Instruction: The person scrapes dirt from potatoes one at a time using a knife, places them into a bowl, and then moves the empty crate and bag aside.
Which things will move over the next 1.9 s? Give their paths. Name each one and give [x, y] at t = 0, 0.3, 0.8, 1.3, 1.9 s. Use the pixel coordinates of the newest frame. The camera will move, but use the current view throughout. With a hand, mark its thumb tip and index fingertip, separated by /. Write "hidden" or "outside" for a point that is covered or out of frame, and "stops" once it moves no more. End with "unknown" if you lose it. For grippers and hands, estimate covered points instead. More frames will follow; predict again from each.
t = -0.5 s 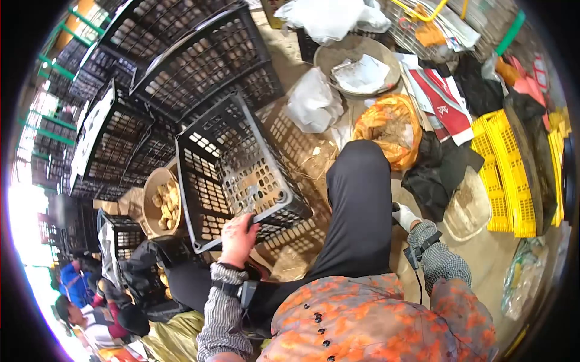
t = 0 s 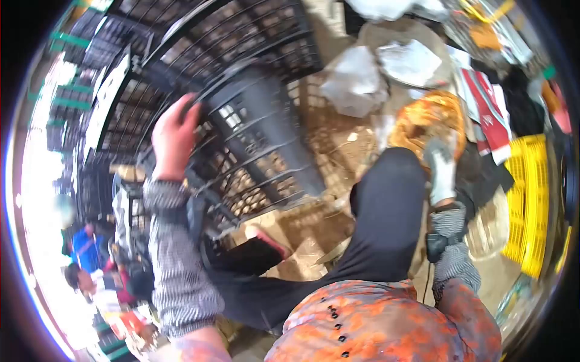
empty black plastic crate: [237, 145] [210, 147] [182, 104] [202, 116] [98, 159]
left hand: [194, 108]/[191, 98] [184, 103]/[181, 94] [182, 129]/[175, 114] [203, 108]/[201, 91] [48, 227]/[57, 214]
right hand: [435, 150]/[436, 139] [264, 93]/[259, 58] [212, 113]/[203, 78] [273, 112]/[282, 95] [171, 101]/[174, 125]

